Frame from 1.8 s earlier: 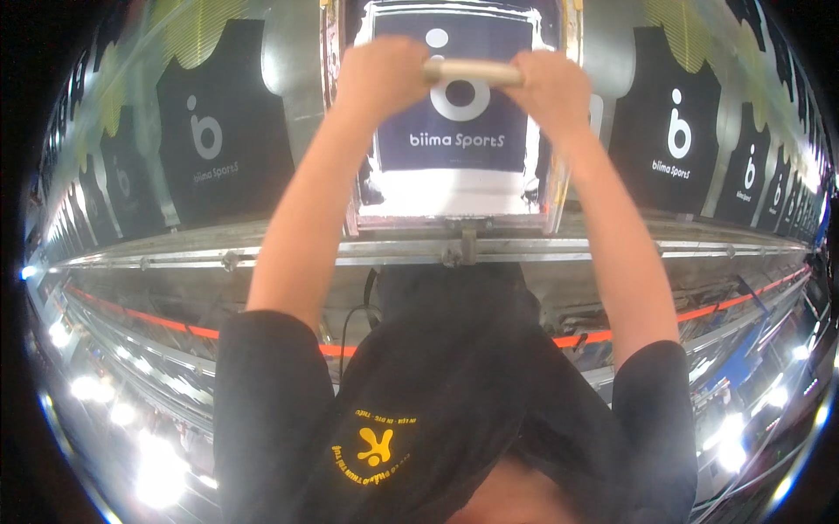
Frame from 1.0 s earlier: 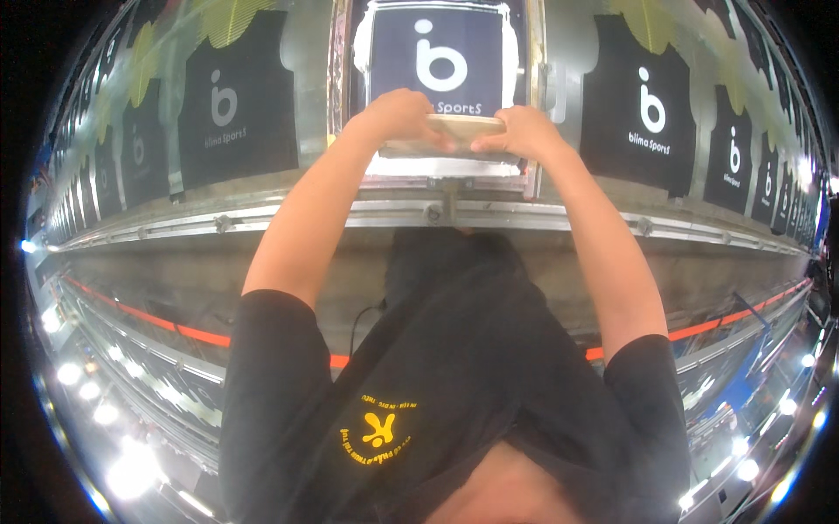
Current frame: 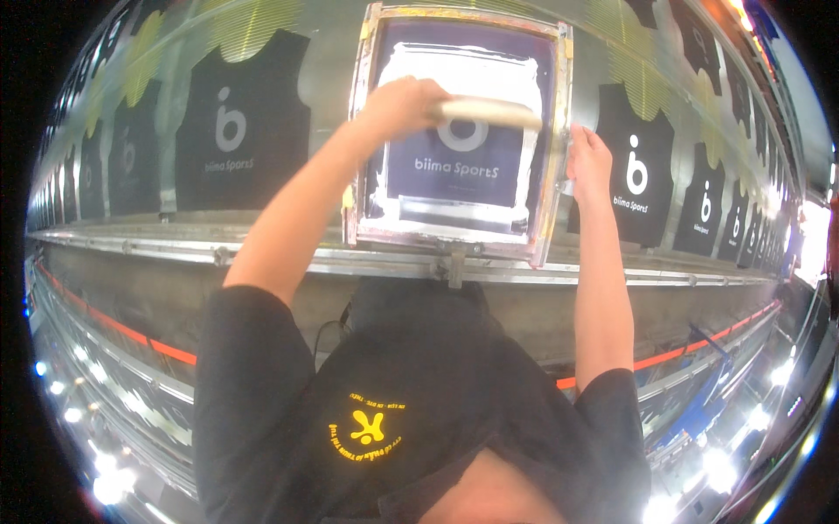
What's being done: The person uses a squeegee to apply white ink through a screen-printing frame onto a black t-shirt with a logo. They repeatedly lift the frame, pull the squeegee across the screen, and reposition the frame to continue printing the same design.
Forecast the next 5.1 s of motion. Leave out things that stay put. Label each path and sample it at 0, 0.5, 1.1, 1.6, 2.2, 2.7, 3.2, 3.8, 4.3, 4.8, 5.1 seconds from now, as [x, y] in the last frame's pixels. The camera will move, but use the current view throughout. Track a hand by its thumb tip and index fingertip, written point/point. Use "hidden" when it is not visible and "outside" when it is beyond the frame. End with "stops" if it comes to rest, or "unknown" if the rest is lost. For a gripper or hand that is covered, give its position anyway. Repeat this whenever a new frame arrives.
wooden squeegee with orange blade: [464, 111] [424, 215] [240, 209] [277, 69] [269, 103] [259, 203] [284, 62] [270, 207] [263, 212] [285, 61] [277, 139]
screen-printing frame with handle: [460, 134] [427, 127] [252, 126] [276, 136] stops
left hand: [441, 124]/[447, 102] [387, 223]/[403, 203] [214, 213]/[223, 199] [259, 80]/[256, 70] [255, 113]/[252, 102] [236, 209]/[240, 195] [264, 77]/[251, 71] [246, 211]/[247, 199] [245, 217]/[240, 204] [268, 73]/[255, 67] [259, 151]/[253, 136]
right hand: [573, 125]/[570, 127] [563, 111]/[561, 111] [336, 108]/[350, 107] [357, 117]/[376, 117] [292, 110]/[305, 102] [284, 207]/[287, 207] [298, 69]/[318, 59] [300, 219]/[295, 203] [293, 224]/[293, 213] [301, 69]/[323, 57] [301, 149]/[309, 135]

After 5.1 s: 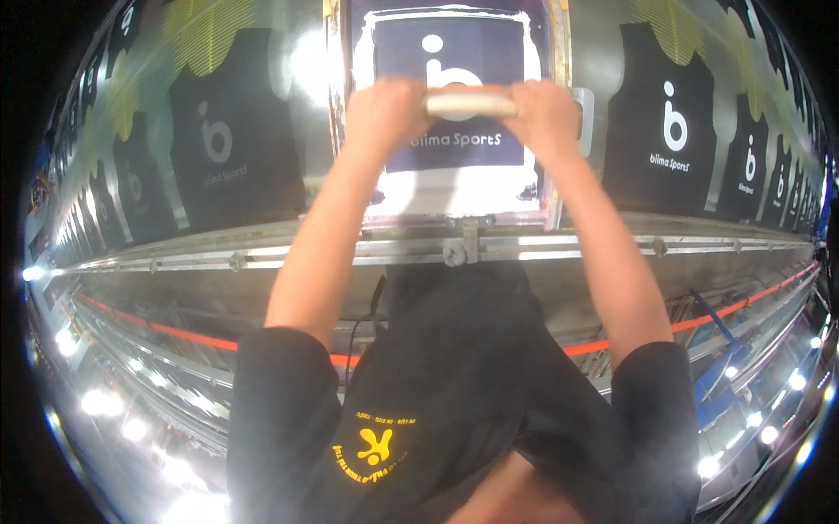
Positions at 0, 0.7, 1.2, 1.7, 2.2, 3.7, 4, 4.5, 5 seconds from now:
wooden squeegee with orange blade: [464, 103] [447, 158] [468, 9] [453, 59] [427, 203] [238, 72] [239, 128] [245, 203] [240, 76]
screen-printing frame with handle: [451, 94] [451, 94] [461, 96] [459, 94] [427, 94] [251, 139] stops
left hand: [437, 117]/[424, 98] [436, 185]/[398, 162] [447, 27]/[418, 14] [426, 70]/[438, 50] [397, 213]/[411, 187] [226, 91]/[219, 85] [231, 141]/[225, 128] [235, 214]/[231, 206] [225, 96]/[218, 91]
right hand: [497, 116]/[512, 102] [463, 177]/[497, 161] [600, 91]/[598, 100] [592, 73]/[588, 79] [579, 56]/[579, 55] [242, 84]/[260, 58] [262, 128]/[271, 118] [265, 204]/[271, 200] [253, 84]/[269, 67]

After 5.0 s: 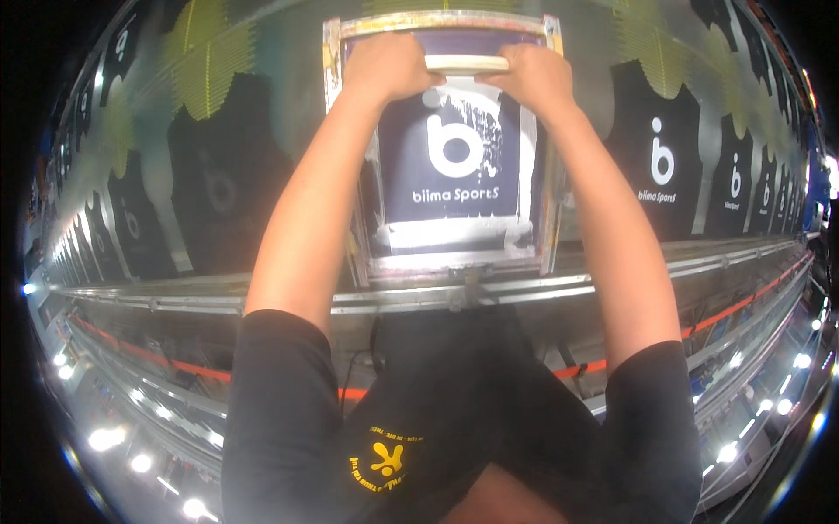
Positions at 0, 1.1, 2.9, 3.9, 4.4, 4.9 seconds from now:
wooden squeegee with orange blade: [461, 64] [459, 183] [473, 86] [436, 258] [268, 253] [257, 252]
screen-printing frame with handle: [452, 148] [452, 148] [459, 153] [422, 152] [254, 171] [250, 177]
left hand: [435, 81]/[411, 70] [438, 201]/[409, 186] [457, 111]/[424, 89] [401, 270]/[415, 247] [261, 264]/[260, 246] [267, 266]/[263, 245]
right hand: [481, 81]/[504, 70] [499, 195]/[508, 181] [591, 146]/[591, 151] [574, 124]/[575, 115] [345, 144]/[355, 134] [321, 152]/[339, 136]

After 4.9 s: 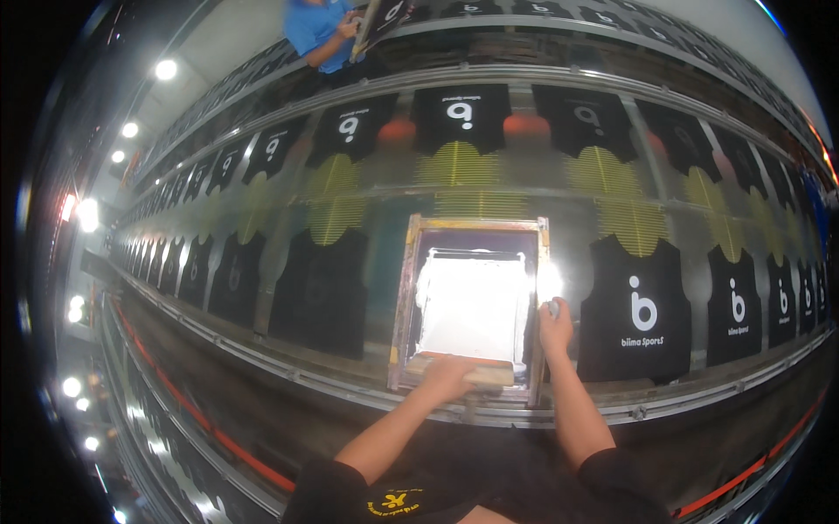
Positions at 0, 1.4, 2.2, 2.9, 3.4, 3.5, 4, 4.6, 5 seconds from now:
wooden squeegee with orange blade: [463, 371] [452, 367] [453, 366] [458, 363] [456, 364] [457, 367] [455, 365] [446, 360] [450, 360]
left hand: [470, 385]/[471, 367] [444, 372]/[455, 359] [443, 370]/[454, 358] [445, 368]/[457, 357] [450, 368]/[460, 356] [449, 370]/[461, 358] [447, 369]/[457, 358] stops
right hand: [544, 306]/[554, 299] [693, 403]/[677, 414] stops

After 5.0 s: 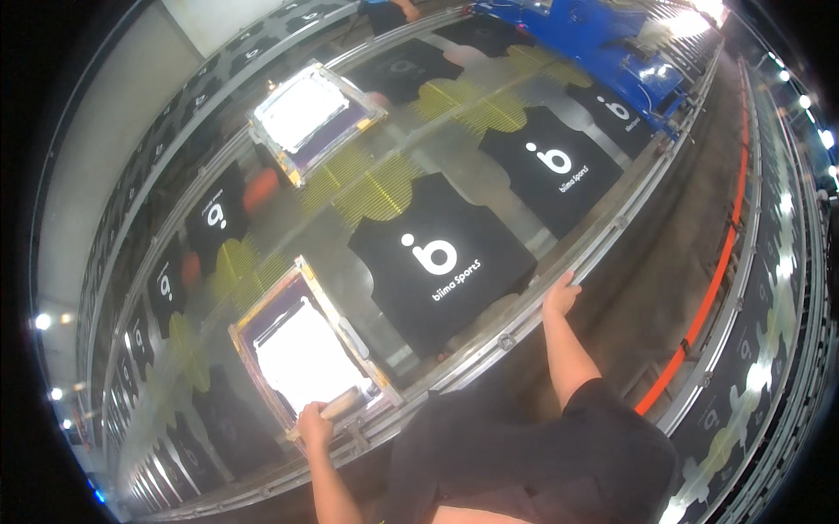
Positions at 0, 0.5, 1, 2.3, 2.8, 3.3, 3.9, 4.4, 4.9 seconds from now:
wooden squeegee with orange blade: [324, 413] [328, 415] [335, 415] [279, 324] [293, 345] [332, 408] [281, 322] [337, 409] [347, 428]
left hand: [323, 420]/[323, 408] [327, 420]/[327, 408] [322, 430]/[317, 417] [272, 337]/[267, 335] [288, 360]/[281, 357] [323, 421]/[318, 413] [274, 337]/[267, 336] [325, 423]/[319, 409] [333, 444]/[329, 432]
right hand: [571, 271]/[572, 287] [577, 267]/[578, 283] [409, 312]/[416, 296] [308, 310]/[315, 289] [308, 343]/[312, 329] [350, 399]/[352, 393] [293, 318]/[301, 304] [356, 394]/[352, 393] [372, 414]/[363, 412]

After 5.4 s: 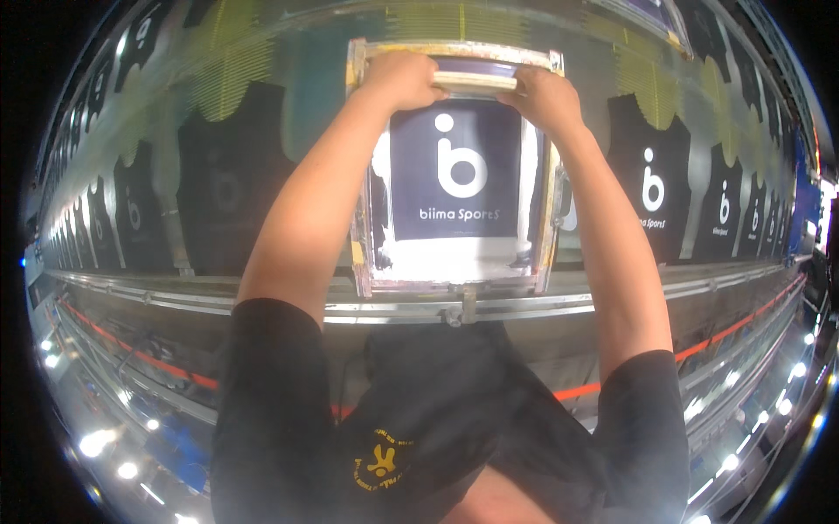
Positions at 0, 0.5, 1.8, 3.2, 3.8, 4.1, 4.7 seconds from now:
wooden squeegee with orange blade: [469, 83] [461, 254] [476, 88] [270, 262] [238, 261] [230, 256] [275, 195]
screen-printing frame with handle: [458, 168] [458, 168] [465, 164] [260, 178] [241, 182] [256, 176] [251, 184]
left hand: [447, 100]/[428, 86] [430, 258]/[431, 237] [453, 104]/[436, 87] [261, 275]/[267, 255] [228, 272]/[231, 252] [211, 263]/[220, 249] [271, 187]/[282, 192]
right hand: [501, 101]/[522, 97] [500, 248]/[503, 251] [582, 171]/[580, 174] [362, 156]/[374, 146] [309, 163]/[326, 149] [319, 154]/[335, 144] [326, 159]/[346, 152]

